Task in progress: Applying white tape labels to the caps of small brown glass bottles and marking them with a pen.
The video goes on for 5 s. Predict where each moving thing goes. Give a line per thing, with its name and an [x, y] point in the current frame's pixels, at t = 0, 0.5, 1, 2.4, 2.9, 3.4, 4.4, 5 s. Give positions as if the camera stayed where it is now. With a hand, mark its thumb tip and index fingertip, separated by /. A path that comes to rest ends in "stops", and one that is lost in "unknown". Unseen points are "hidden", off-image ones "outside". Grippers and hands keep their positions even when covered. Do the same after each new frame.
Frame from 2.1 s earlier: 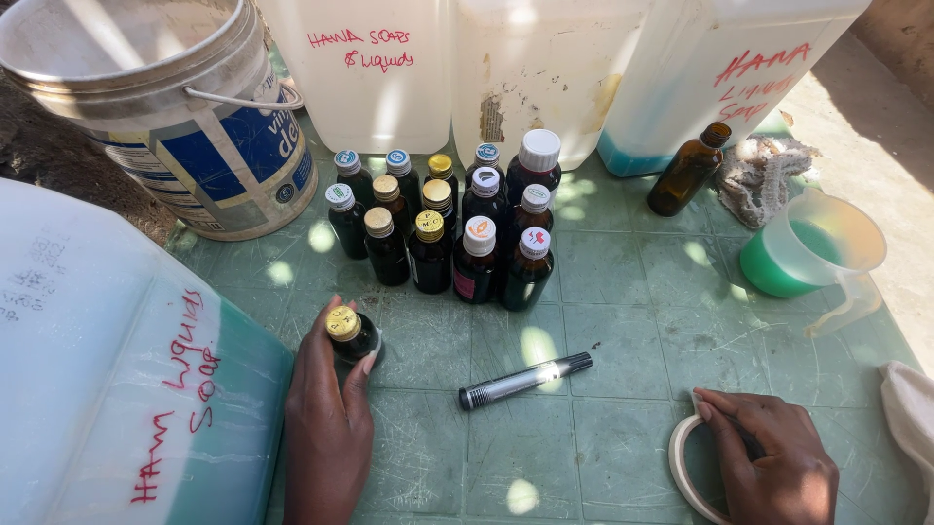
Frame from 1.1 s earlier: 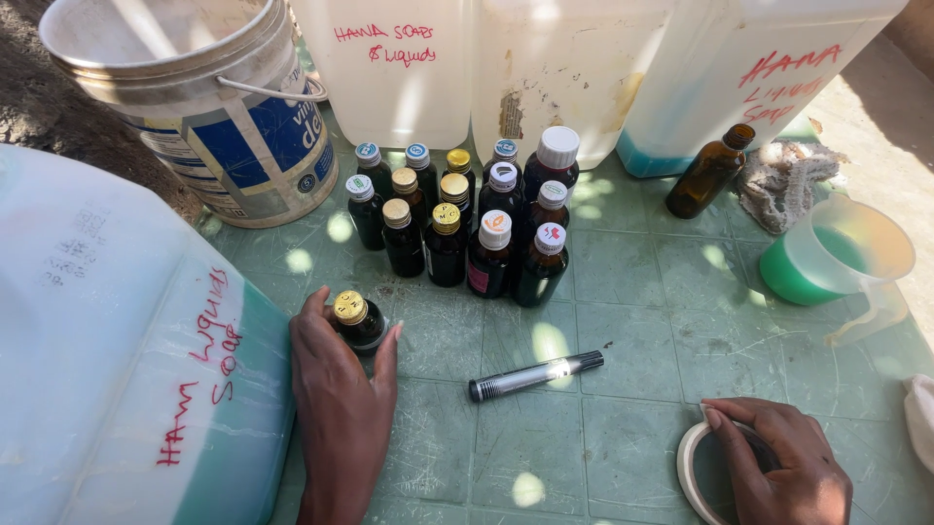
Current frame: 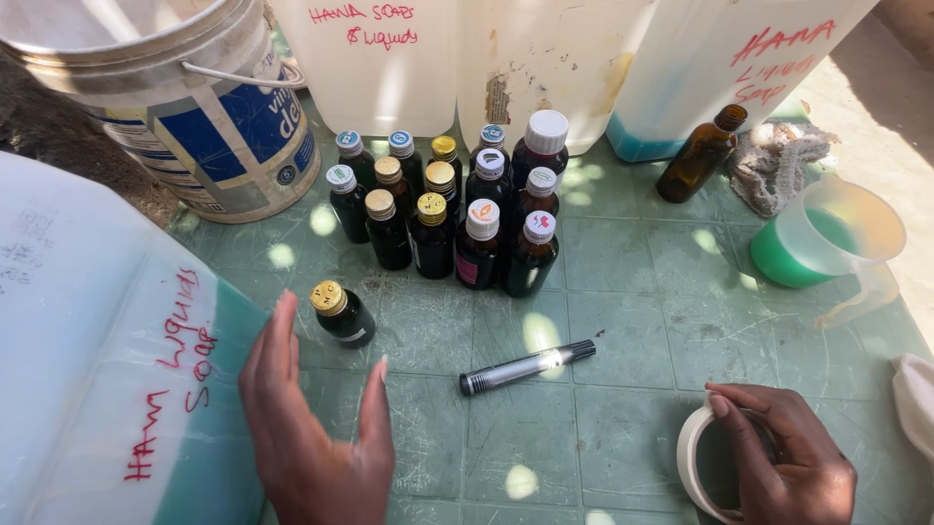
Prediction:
small brown bottle with gold cap and tape band: [343, 315] [343, 315] [343, 315] [343, 315] [334, 307] [575, 258] [647, 181] [653, 184]
roll of white tape: [727, 462] [633, 490] [599, 477] outside hidden hidden hidden [513, 497]
left hand: [384, 353]/[280, 308] [638, 486]/[637, 419] [605, 475]/[580, 444] outside unknown
right hand: [717, 403]/[712, 396] [669, 474]/[650, 467] [697, 488]/[674, 468] [689, 435]/[649, 334] [314, 360]/[333, 263] [510, 304]/[523, 231] [641, 203]/[648, 155] [782, 402]/[694, 361]

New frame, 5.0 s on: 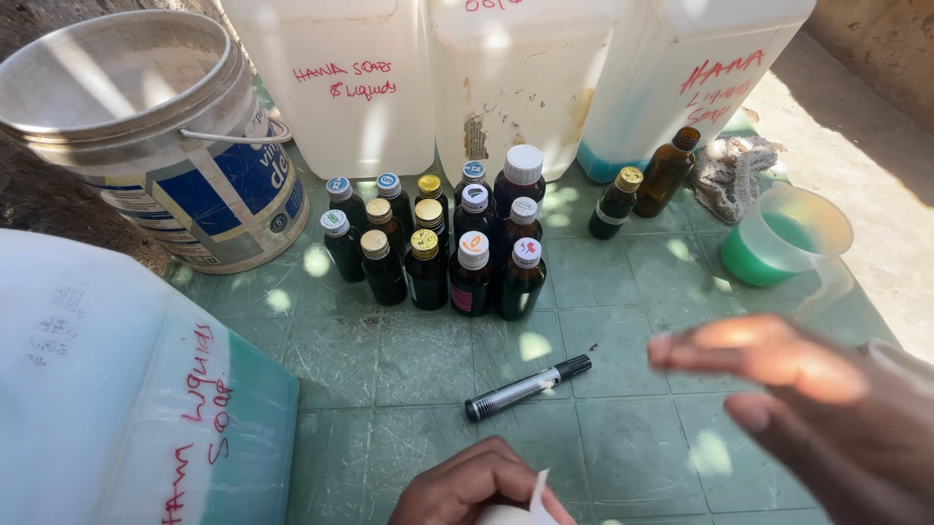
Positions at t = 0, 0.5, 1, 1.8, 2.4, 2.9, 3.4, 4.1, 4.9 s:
roll of white tape: [518, 513] outside [576, 507] [617, 484] [727, 473] [754, 477] [745, 480] [728, 488] [709, 418]
brown bottle with red-marked white cap: [521, 280] [521, 280] [521, 280] [521, 280] [521, 280] [543, 293] [565, 306] [551, 310] [554, 280]
black and silver marker pen: [528, 388] [528, 388] [528, 388] [528, 388] [528, 388] [528, 388] [528, 388] [528, 388] [540, 370]
left hand: [543, 522]/[562, 520] outside [576, 494]/[583, 489] [610, 479]/[614, 447] [524, 302]/[573, 241] [543, 271]/[572, 255] [583, 292]/[591, 279] [575, 342]/[546, 282] [575, 328]/[565, 260]
right hand: [742, 395]/[666, 367] [642, 514]/[606, 519] [662, 475]/[649, 454] [701, 472]/[701, 462] [808, 435]/[801, 412] [835, 437]/[851, 414] [821, 438]/[836, 413] [796, 431]/[777, 423] [673, 374]/[665, 361]

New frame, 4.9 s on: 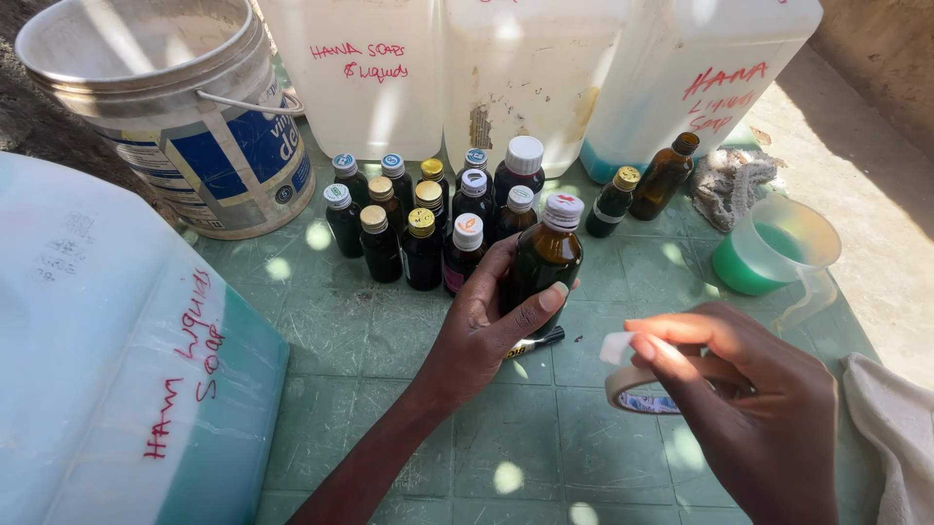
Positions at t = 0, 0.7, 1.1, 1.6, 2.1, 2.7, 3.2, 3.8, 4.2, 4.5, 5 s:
roll of white tape: [671, 386] [594, 347] [592, 354] [577, 363] [562, 364] [554, 365] [550, 359] [568, 338] [561, 340] [564, 321] [567, 319]
brown bottle with red-marked white cap: [544, 262] [519, 251] [527, 259] [519, 276] [521, 278] [526, 275] [524, 276] [510, 271] [506, 270] [508, 273] [508, 290]
black and silver marker pen: [522, 344] [431, 310] stops
left hand: [555, 295]/[553, 236] [450, 265]/[516, 199] [474, 277]/[519, 214] [507, 320]/[513, 237] [506, 320]/[507, 241] [488, 299]/[506, 243] [480, 290]/[505, 248] [463, 281]/[493, 238] [459, 278]/[488, 252] [456, 276]/[495, 253] [458, 273]/[501, 254]
right hand: [642, 345]/[636, 333] [528, 309]/[545, 322] [529, 317]/[546, 332] [527, 320]/[536, 339] [517, 322]/[526, 342] [508, 319]/[523, 339] [498, 327]/[524, 343] [529, 345]/[530, 317] [538, 324]/[528, 309] [525, 315]/[528, 294] [520, 319]/[526, 301]

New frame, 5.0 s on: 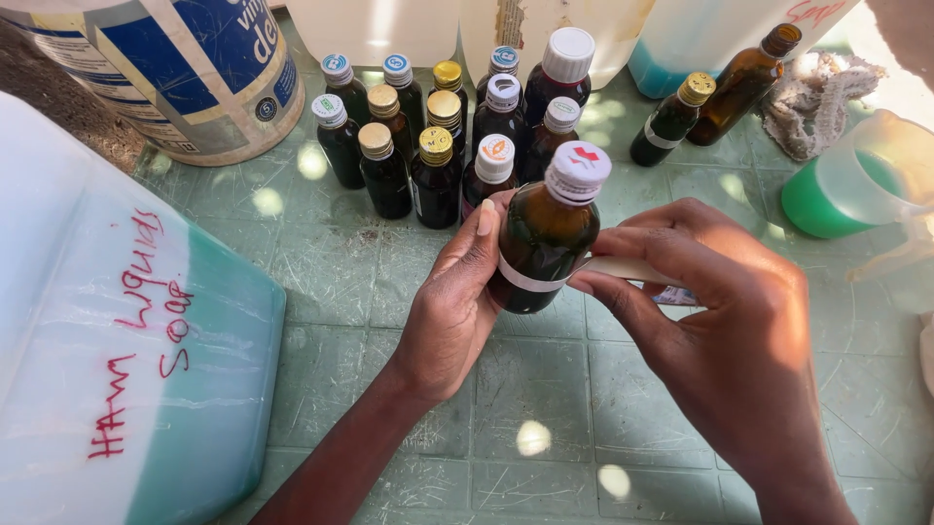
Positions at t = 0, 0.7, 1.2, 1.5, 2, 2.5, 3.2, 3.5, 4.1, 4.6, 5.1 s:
roll of white tape: [642, 283] [647, 283] [640, 278] [640, 251] [636, 279] [617, 275] [631, 252] [684, 249] [871, 282] outside outside
brown bottle with red-marked white cap: [547, 233] [556, 221] [523, 197] [521, 201] [532, 211] [517, 213] [511, 211] [509, 211] [616, 228] [687, 133] [727, 161]
left hand: [490, 214]/[546, 188] [590, 278]/[550, 190] [545, 237]/[529, 170] [537, 227]/[535, 164] [571, 249]/[541, 188] [558, 246]/[532, 217] [553, 245]/[530, 219] [561, 252]/[527, 220] [648, 277]/[628, 199] [713, 179]/[688, 106] [761, 206]/[725, 137]
right hand: [575, 279]/[584, 256] [583, 272]/[595, 247] [655, 252]/[621, 279] [607, 301]/[613, 257] [593, 262]/[583, 246] [574, 254]/[569, 263] [617, 225]/[624, 221] [709, 200]/[719, 183] outside outside outside

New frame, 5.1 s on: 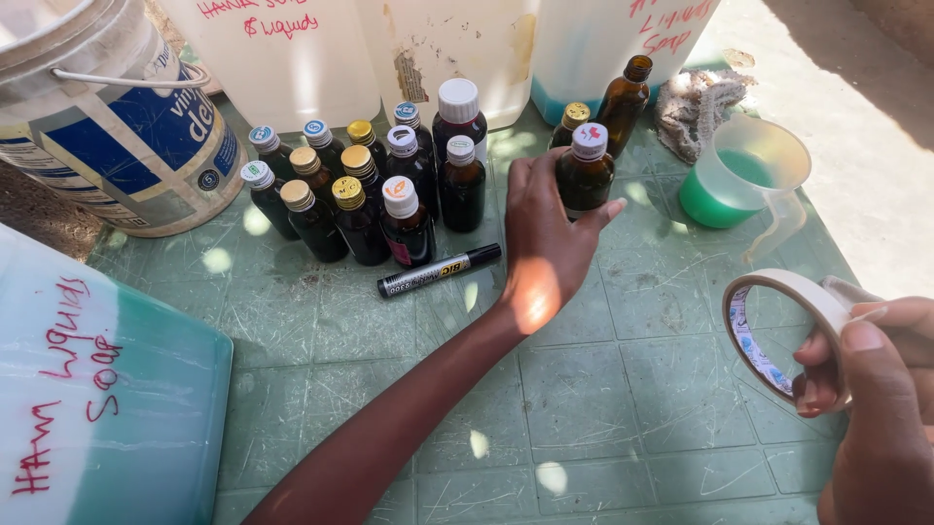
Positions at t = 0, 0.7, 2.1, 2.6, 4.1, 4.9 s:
roll of white tape: [790, 340] [773, 365] [728, 378] [637, 350] hidden [602, 407]
brown bottle with red-marked white cap: [585, 172] [661, 139] [645, 146] [610, 156] stops
left hand: [620, 206]/[576, 152] [667, 175]/[639, 122] [669, 202]/[621, 151] [661, 305]/[644, 309] [471, 385]/[515, 415] [505, 426]/[507, 419]
right hand: [862, 333]/[845, 325] [838, 362]/[831, 361] [789, 368]/[792, 366] [679, 350]/[688, 321] [651, 390]/[616, 361] [618, 442]/[615, 402]

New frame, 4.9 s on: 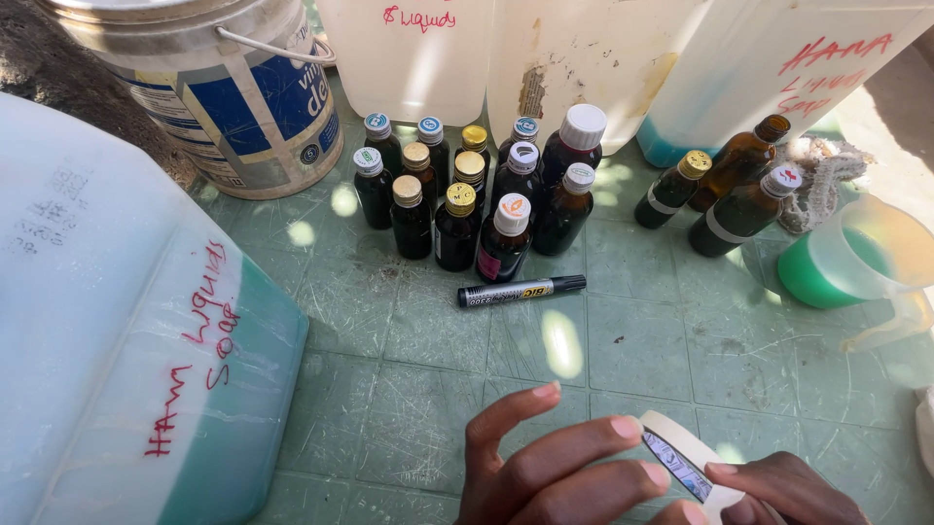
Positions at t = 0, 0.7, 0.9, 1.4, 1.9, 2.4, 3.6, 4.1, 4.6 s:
roll of white tape: [686, 467] [696, 437] [684, 431] [678, 431] [685, 437] [677, 439] [651, 423] [648, 421] [642, 419]
brown bottle with green-printed white cap: [374, 188] [374, 188] [374, 188] [362, 183] [349, 178] [548, 301] [566, 318] [572, 321] [574, 319]
left hand: [685, 495]/[698, 492] [352, 204]/[325, 156] [352, 217]/[333, 169] [376, 210]/[351, 181] [384, 205]/[343, 169] [544, 334]/[555, 264] [567, 386]/[554, 286] [556, 366]/[558, 291] [548, 353]/[557, 289]
right hand: [699, 507]/[704, 465] [737, 452]/[716, 432] [719, 438]/[700, 423] [715, 436]/[695, 419] [722, 447]/[703, 430] [664, 422]/[669, 424] [593, 370]/[583, 376] [587, 367]/[589, 387] [583, 364]/[585, 384]

